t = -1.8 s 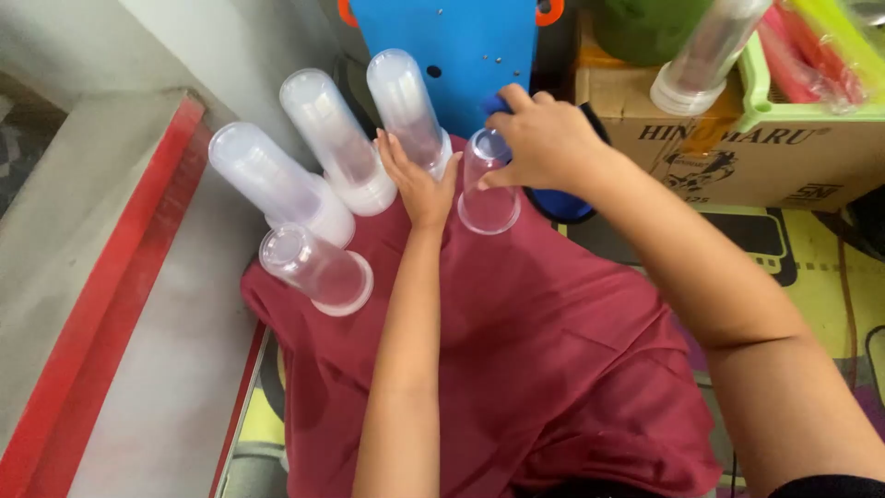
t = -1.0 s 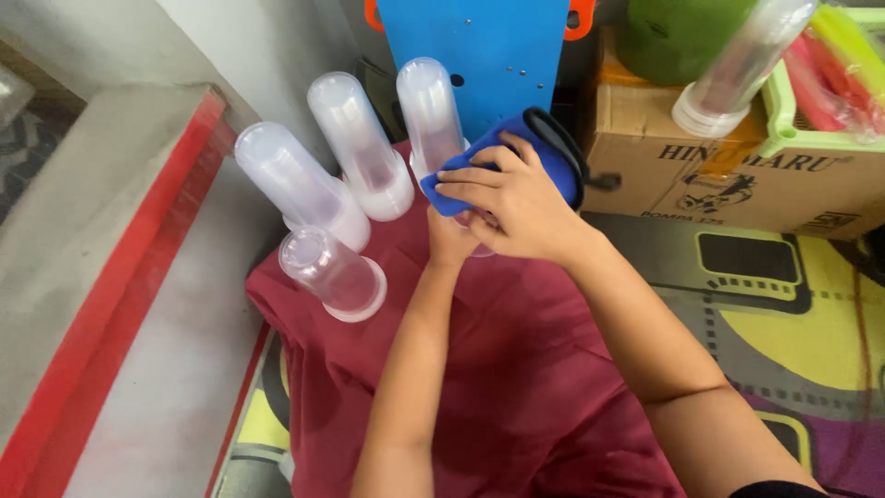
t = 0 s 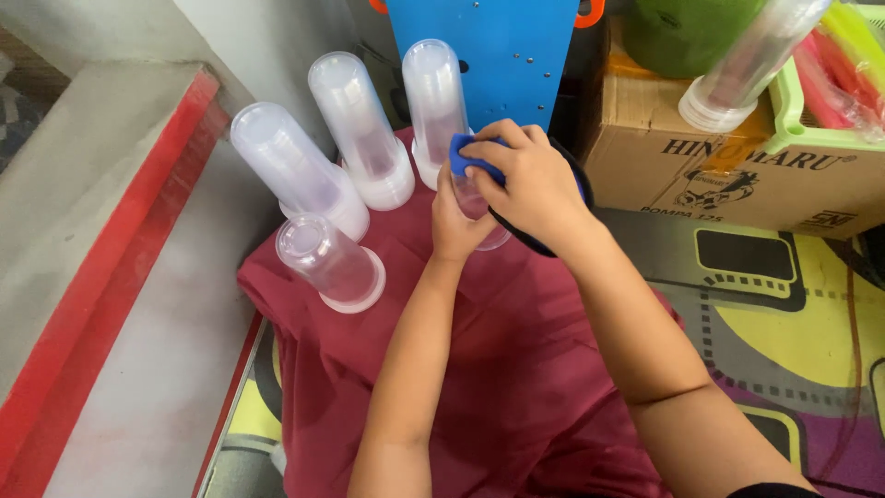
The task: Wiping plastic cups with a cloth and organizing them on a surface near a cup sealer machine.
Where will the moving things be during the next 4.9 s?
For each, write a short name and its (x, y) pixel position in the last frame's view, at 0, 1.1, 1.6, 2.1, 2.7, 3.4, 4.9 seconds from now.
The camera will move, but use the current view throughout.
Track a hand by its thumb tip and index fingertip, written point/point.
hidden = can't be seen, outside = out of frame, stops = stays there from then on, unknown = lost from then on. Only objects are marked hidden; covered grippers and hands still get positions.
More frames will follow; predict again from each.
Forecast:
clear plastic cup: (474, 201) (467, 187) (461, 186) (459, 199) (456, 199) (456, 196) (456, 191)
blue cloth with black trim: (514, 183) (496, 201) (498, 202) (493, 203) (494, 208) (492, 209) (498, 205)
left hand: (511, 202)/(457, 147) (461, 193)/(440, 150) (462, 198)/(439, 156) (485, 215)/(431, 166) (431, 195)/(433, 164) (446, 201)/(444, 160) (454, 195)/(431, 146)
right hand: (475, 173)/(468, 159) (509, 175)/(492, 152) (496, 209)/(492, 175) (500, 186)/(491, 158) (500, 201)/(490, 170) (493, 211)/(485, 179) (489, 222)/(481, 184)

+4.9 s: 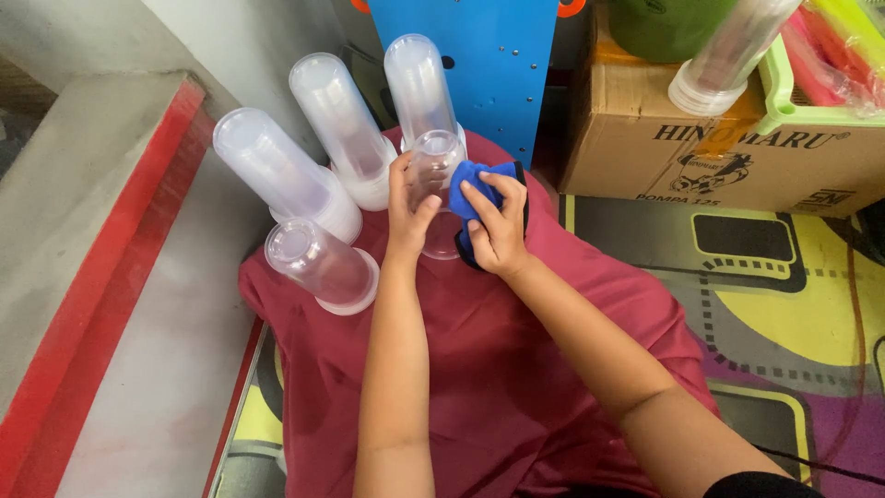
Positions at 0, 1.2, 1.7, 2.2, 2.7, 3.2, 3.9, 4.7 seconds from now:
left hand: (437, 196)/(412, 147) (429, 187)/(434, 159) (423, 179)/(429, 148) (418, 183)/(433, 146) (462, 210)/(432, 147) (451, 209)/(429, 152) (460, 200)/(418, 145) (452, 205)/(429, 156)
right hand: (472, 221)/(462, 183) (487, 205)/(483, 170) (488, 207)/(488, 166) (496, 202)/(493, 162) (501, 205)/(497, 162) (495, 203)/(491, 161) (497, 195)/(482, 160) (500, 195)/(492, 156)

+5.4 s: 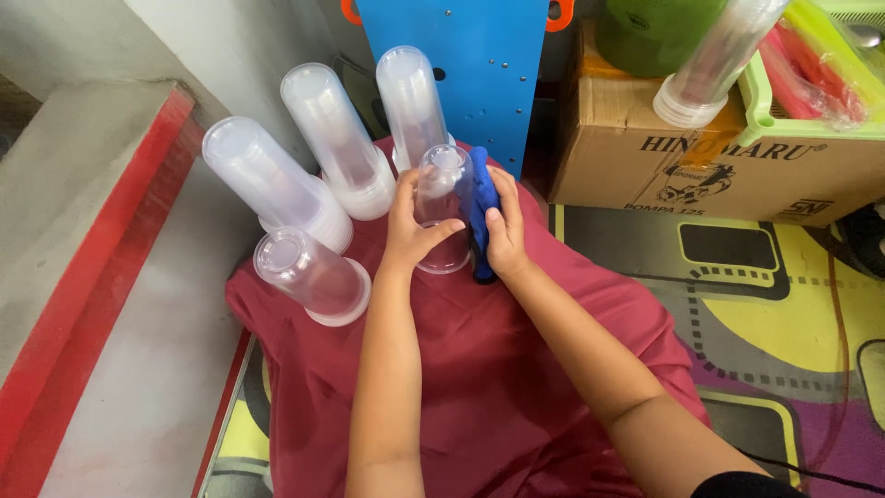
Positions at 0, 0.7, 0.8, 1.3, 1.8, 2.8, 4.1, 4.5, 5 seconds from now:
left hand: (467, 223)/(430, 168) (470, 224)/(418, 169) (467, 218)/(419, 173) (466, 217)/(421, 175) (456, 208)/(419, 157) (444, 200)/(437, 158) (441, 201)/(435, 162) (431, 197)/(423, 168) (465, 221)/(423, 161)
right hand: (492, 210)/(485, 172) (491, 210)/(479, 172) (491, 211)/(480, 171) (489, 209)/(478, 171) (498, 207)/(484, 168) (490, 208)/(493, 171) (497, 187)/(478, 162) (484, 222)/(484, 180) (485, 213)/(480, 175)

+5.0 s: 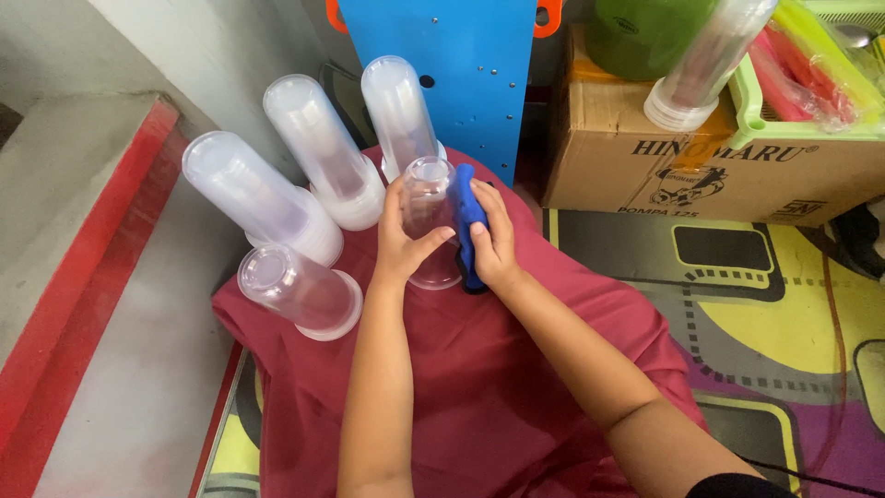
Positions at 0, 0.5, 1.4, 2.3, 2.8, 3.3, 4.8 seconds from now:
left hand: (457, 231)/(413, 171) (451, 225)/(395, 169) (447, 220)/(420, 167) (462, 235)/(422, 170) (476, 240)/(438, 177) (442, 211)/(403, 178) (437, 201)/(405, 161)
right hand: (476, 223)/(471, 184) (486, 201)/(475, 164) (494, 197)/(490, 163) (492, 215)/(493, 172) (486, 221)/(487, 187) (465, 217)/(477, 185) (474, 220)/(478, 177)

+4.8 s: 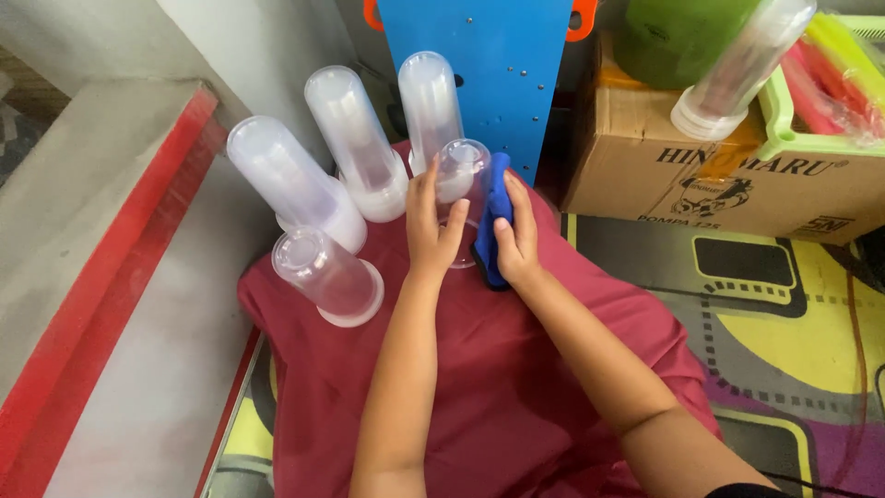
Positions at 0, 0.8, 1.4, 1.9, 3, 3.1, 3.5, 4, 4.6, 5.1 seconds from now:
clear plastic cup: (460, 201) (460, 209) (454, 219) (459, 207) (458, 211) (463, 220) (479, 227) (452, 208) (402, 198) (432, 190)
blue cloth with black trim: (495, 217) (494, 215) (489, 223) (503, 216) (488, 215) (489, 205) (499, 213) (496, 214) (476, 230) (494, 223)
left hand: (463, 197)/(434, 156) (491, 230)/(426, 184) (449, 219)/(440, 178) (435, 200)/(435, 169) (468, 232)/(430, 185) (479, 250)/(429, 194) (515, 259)/(444, 188) (497, 219)/(427, 179) (447, 229)/(371, 161) (427, 227)/(421, 155)
right hand: (498, 217)/(504, 175) (501, 208)/(495, 171) (497, 204)/(487, 173) (523, 203)/(522, 173) (492, 189)/(477, 167) (505, 183)/(490, 163) (496, 186)/(489, 190) (501, 187)/(496, 167) (445, 277)/(445, 231) (477, 245)/(494, 209)

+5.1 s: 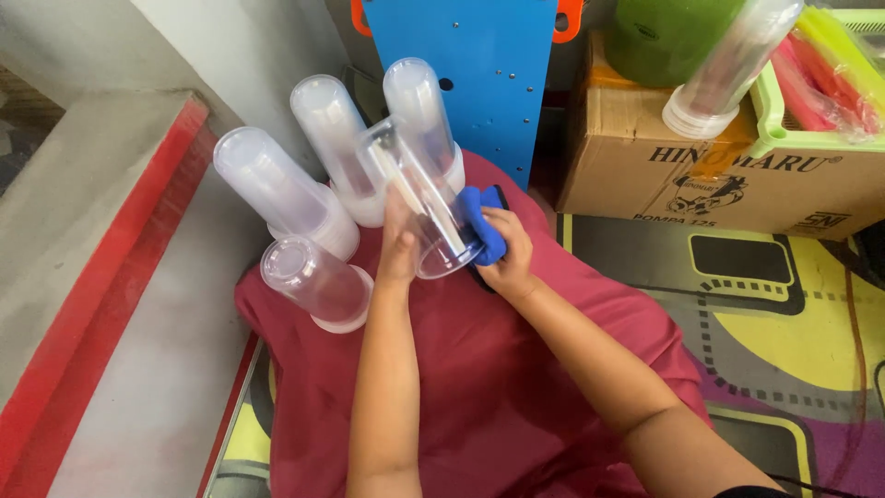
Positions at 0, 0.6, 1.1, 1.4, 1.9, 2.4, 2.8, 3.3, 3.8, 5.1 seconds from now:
clear plastic cup: (419, 198) (440, 203) (412, 204) (426, 192) (421, 200) (413, 192) (416, 184) (428, 190) (427, 191) (466, 240)
blue cloth with black trim: (483, 230) (486, 225) (496, 211) (494, 216) (472, 206) (500, 189) (475, 221) (481, 233) (488, 242) (481, 189)
left hand: (413, 236)/(409, 163) (473, 253)/(428, 173) (445, 242)/(417, 169) (445, 243)/(411, 174) (466, 233)/(420, 174) (448, 220)/(423, 178) (454, 233)/(403, 175) (477, 240)/(399, 176) (448, 235)/(397, 164) (493, 235)/(456, 184)
right hand: (466, 252)/(483, 215) (476, 215)/(479, 194) (475, 228)/(484, 205) (479, 223)/(483, 210) (454, 205)/(484, 169) (484, 239)/(470, 205) (464, 211)/(479, 192) (479, 223)/(489, 194) (484, 232)/(483, 207) (460, 154)/(463, 132)

